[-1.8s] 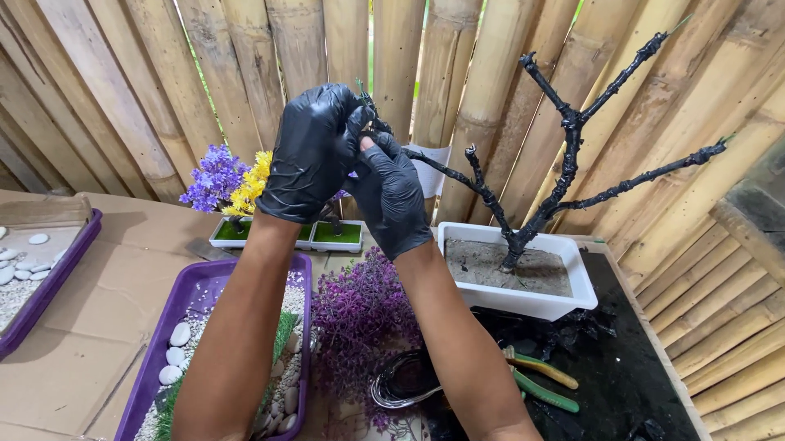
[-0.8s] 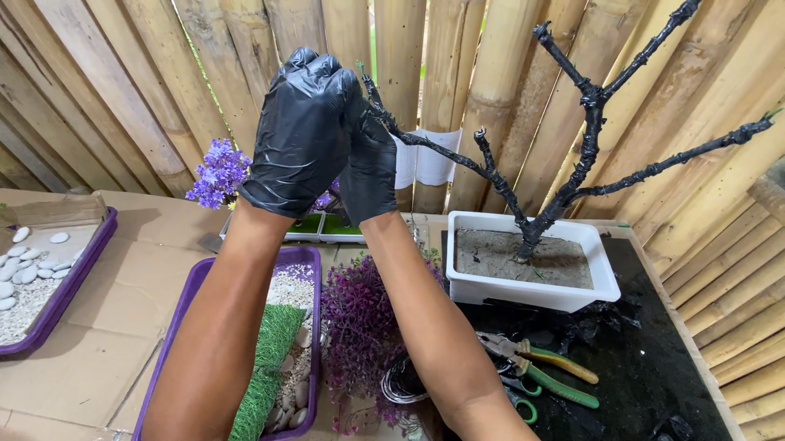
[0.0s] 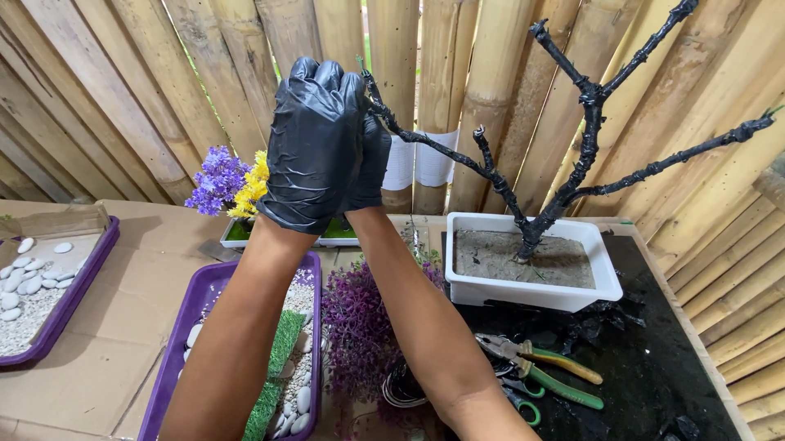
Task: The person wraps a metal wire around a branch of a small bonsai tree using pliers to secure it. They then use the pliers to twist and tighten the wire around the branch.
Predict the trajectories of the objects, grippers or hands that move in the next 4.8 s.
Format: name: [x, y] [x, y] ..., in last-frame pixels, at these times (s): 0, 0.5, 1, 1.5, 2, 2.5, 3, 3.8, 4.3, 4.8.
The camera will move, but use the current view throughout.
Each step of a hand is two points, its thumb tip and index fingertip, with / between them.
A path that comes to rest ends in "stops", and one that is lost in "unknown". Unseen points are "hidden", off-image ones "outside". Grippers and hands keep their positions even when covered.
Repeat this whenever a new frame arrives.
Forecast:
pliers with green and yellow handles: [534, 364] [534, 364] [534, 364] [534, 364] [534, 364] [534, 364] [534, 364] [534, 364] [540, 359] [556, 339]
left hand: [358, 87]/[351, 91] [344, 91]/[345, 108] [365, 65]/[359, 88] [364, 69]/[363, 75] [368, 69]/[358, 93] [366, 66]/[355, 92] [363, 65]/[357, 93] [313, 106]/[311, 95] [333, 141]/[327, 130] [378, 92]/[371, 77]
right hand: [364, 121]/[358, 102] [354, 109]/[345, 86] [401, 32]/[378, 47] [359, 59]/[361, 76] [370, 53]/[362, 37] [367, 78]/[362, 52] [379, 74]/[366, 45] [538, 312]/[536, 310] [562, 391]/[570, 377] [598, 359]/[580, 339]

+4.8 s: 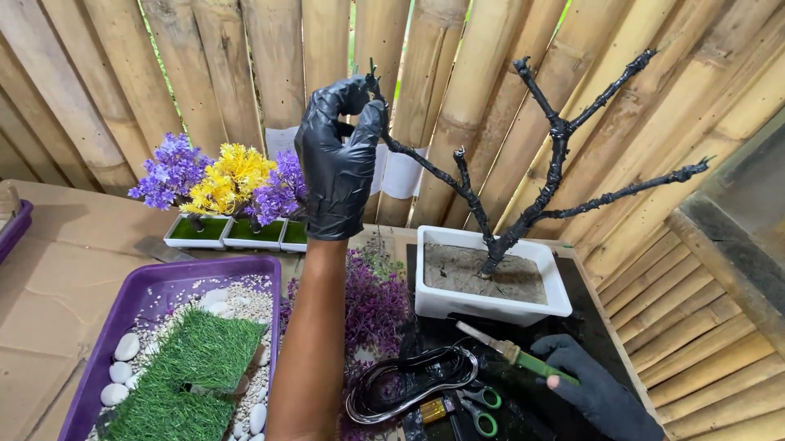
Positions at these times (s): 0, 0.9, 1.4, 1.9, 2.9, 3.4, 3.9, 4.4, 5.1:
pliers with green and yellow handles: [515, 355] [496, 280] [488, 101] [454, 73] [457, 59] [461, 63] [471, 68] [466, 73] [469, 83]
left hand: [372, 103]/[367, 87] [361, 98]/[362, 83] [382, 102]/[370, 87] [381, 106]/[367, 89] [383, 109]/[367, 97] [380, 106]/[367, 98] [384, 110]/[371, 98] [380, 122]/[364, 101] [377, 108]/[366, 97]
right hand: [548, 374]/[531, 355] [496, 323]/[481, 312] [491, 149]/[486, 141] [476, 123]/[468, 107] [483, 100]/[481, 85] [486, 90]/[494, 84] [479, 91]/[497, 83] [462, 97]/[464, 70] [475, 103]/[467, 77]

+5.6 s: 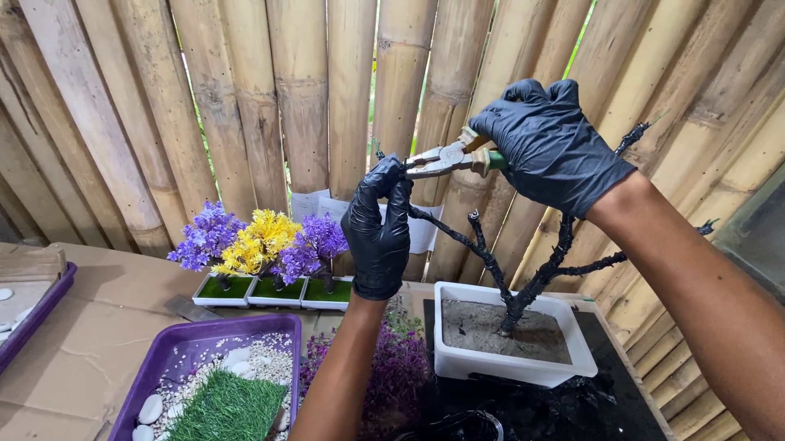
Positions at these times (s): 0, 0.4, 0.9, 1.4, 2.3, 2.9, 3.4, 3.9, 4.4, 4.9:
pliers with green and yellow handles: [483, 149] [502, 133] [541, 179] [522, 409] [481, 168] [477, 156] [477, 160] [474, 169] [478, 175] [472, 168]
left hand: [400, 185]/[398, 168] [405, 177]/[401, 161] [391, 172]/[396, 166] [397, 174]/[391, 162] [389, 155]/[387, 170] [393, 151]/[381, 174] stops
right hand: [491, 155]/[477, 133] [538, 117]/[508, 82] [559, 170]/[567, 187] [533, 429]/[519, 389] [490, 190]/[491, 131] [520, 156]/[496, 109] [517, 161]/[492, 121] [499, 174]/[490, 145] [502, 180]/[478, 134] [498, 168]/[483, 133]

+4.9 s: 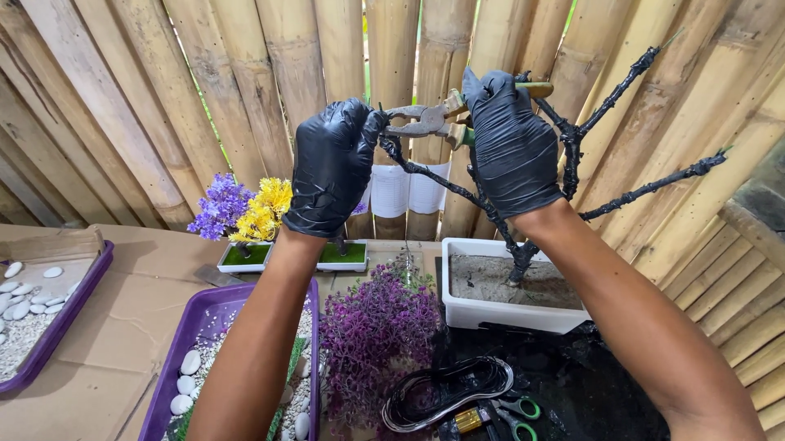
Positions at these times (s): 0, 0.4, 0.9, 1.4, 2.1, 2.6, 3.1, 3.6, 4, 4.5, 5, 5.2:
pliers with green and yellow handles: [466, 120] [465, 120] [462, 123] [465, 123] [469, 126] [474, 133] [482, 126] [440, 192] [389, 208] [368, 197] stops
left hand: [377, 110]/[368, 133] [382, 112]/[372, 135] [381, 112]/[367, 135] [383, 110]/[376, 130] [383, 113]/[380, 133] [381, 111]/[380, 130] [377, 106]/[374, 125] [379, 101]/[374, 120] [380, 102]/[372, 105] [376, 104]/[368, 110] [380, 107]/[382, 109] [382, 106]/[381, 109]
right hand: [493, 117]/[476, 81] [495, 131]/[466, 76] [481, 137]/[472, 85] [496, 131]/[476, 86] [470, 137]/[481, 94] [445, 156]/[465, 103] [466, 146]/[477, 103] [428, 192]/[421, 181] [378, 209]/[358, 203] [357, 198]/[339, 201] [362, 192]/[344, 204] [367, 192]/[341, 206]

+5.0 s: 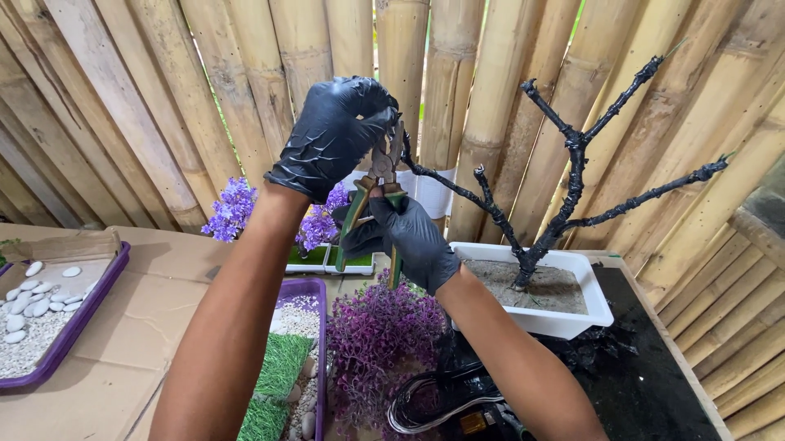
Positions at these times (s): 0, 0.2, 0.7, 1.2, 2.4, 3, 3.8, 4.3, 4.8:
pliers with green and yellow handles: [379, 196] [381, 196] [381, 197] [385, 199] [385, 203] [408, 199] [479, 173] [486, 148] [478, 154]
left hand: [388, 112]/[390, 114] [390, 110]/[389, 114] [383, 109]/[387, 118] [388, 115]/[389, 120] [384, 119]/[382, 127] [392, 115]/[389, 130] [400, 122]/[407, 108] [414, 130]/[415, 118] [410, 116]/[406, 98]
right hand: [370, 193]/[352, 205] [374, 193]/[350, 207] [375, 190]/[351, 203] [381, 183]/[365, 202] [386, 192]/[355, 195] [401, 189]/[372, 200] [450, 198]/[479, 138] [478, 189]/[494, 120] [472, 160]/[493, 126]

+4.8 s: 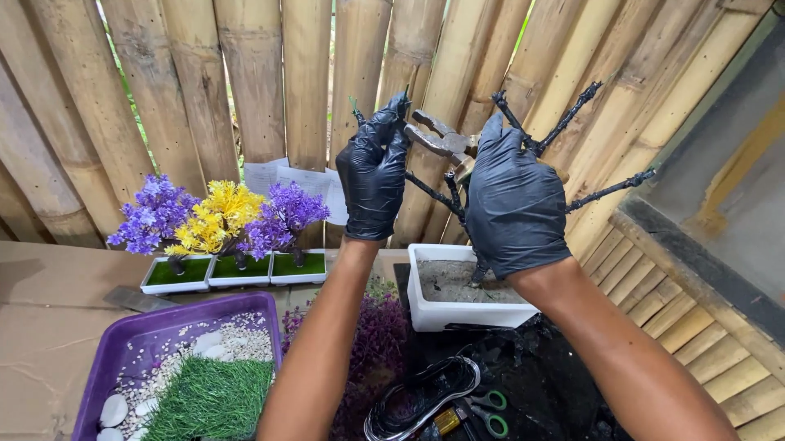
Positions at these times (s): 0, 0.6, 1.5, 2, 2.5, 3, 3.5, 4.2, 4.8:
pliers with green and yellow handles: [476, 160] [466, 161] [474, 158] [475, 153] [483, 147] [487, 146] [480, 128] [479, 125] [490, 118]
left hand: [405, 119]/[402, 99] [400, 130]/[396, 106] [411, 117]/[407, 104] [407, 120]/[401, 105] [413, 124]/[409, 102] [413, 119]/[411, 107] [412, 124]/[410, 115] [405, 132]/[406, 124] [405, 140]/[405, 116]
right hand: [471, 167]/[490, 134] [485, 168]/[490, 110] [477, 157]/[490, 133] [475, 153]/[488, 138] [480, 151]/[496, 130] [499, 168]/[505, 120] [493, 149]/[492, 103] [495, 134]/[498, 118] [504, 84]/[502, 96]

